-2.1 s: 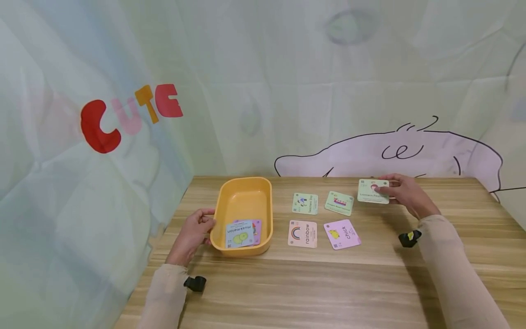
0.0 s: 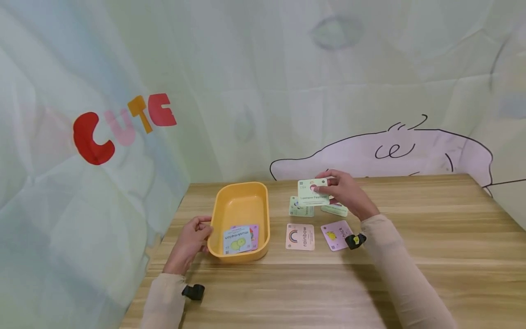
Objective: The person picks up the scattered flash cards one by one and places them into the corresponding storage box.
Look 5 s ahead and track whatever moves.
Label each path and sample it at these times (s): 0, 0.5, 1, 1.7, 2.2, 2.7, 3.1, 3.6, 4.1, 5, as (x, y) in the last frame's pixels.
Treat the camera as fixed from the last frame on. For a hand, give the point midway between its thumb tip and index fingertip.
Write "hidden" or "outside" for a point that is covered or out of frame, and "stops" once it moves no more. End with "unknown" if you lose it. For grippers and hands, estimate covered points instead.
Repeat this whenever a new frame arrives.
green Lantern Festival flash card: (313, 192) (290, 198) (273, 205) (255, 214) (246, 217) (244, 219) (244, 219) (244, 220) (241, 229) (238, 234)
right hand: (303, 184) (281, 189) (264, 197) (247, 205) (238, 208) stops

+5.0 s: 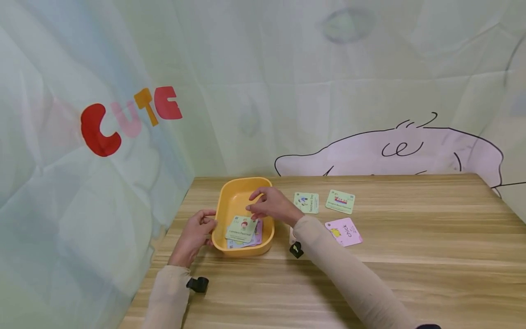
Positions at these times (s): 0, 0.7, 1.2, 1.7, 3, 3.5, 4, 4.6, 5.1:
right hand: (240, 204) (265, 198) (288, 197) (310, 200) (339, 210) (333, 214) (329, 220) (330, 223) (329, 227)

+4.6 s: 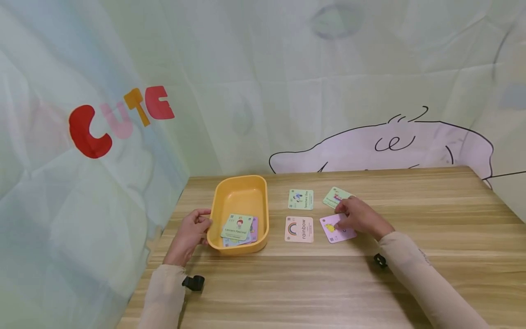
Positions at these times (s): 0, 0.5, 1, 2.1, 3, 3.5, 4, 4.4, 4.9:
pink chick flash card: (338, 228) (338, 228) (338, 228) (339, 227) (337, 219) (325, 208) (307, 204) (287, 202) (266, 202)
right hand: (324, 219) (324, 222) (323, 222) (323, 223) (319, 214) (309, 203) (291, 199) (273, 197) (253, 198)

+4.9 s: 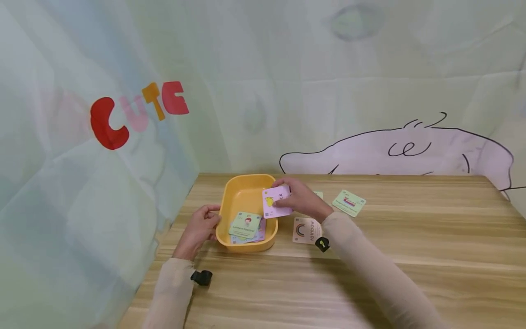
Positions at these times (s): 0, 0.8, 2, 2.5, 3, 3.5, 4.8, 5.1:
pink chick flash card: (277, 201) (260, 205) (245, 219) stops
right hand: (263, 196) (247, 200) (246, 206) (246, 207) (246, 205) (256, 200) (328, 189) (334, 194)

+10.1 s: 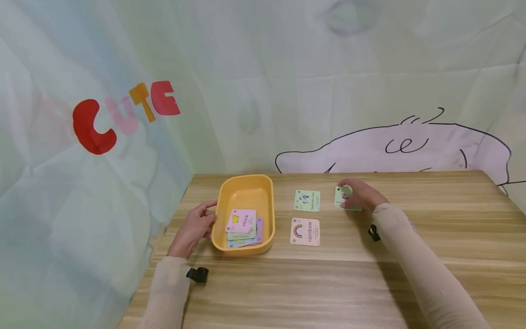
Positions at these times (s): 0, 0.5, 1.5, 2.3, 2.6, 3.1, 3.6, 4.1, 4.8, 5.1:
green Dragon Boat Festival flash card: (348, 197) (348, 197) (341, 192) (310, 188) (295, 192) (268, 201) (258, 207) (252, 210) stops
right hand: (328, 195) (328, 195) (323, 186) (292, 183) (275, 187) (249, 196) (240, 201) stops

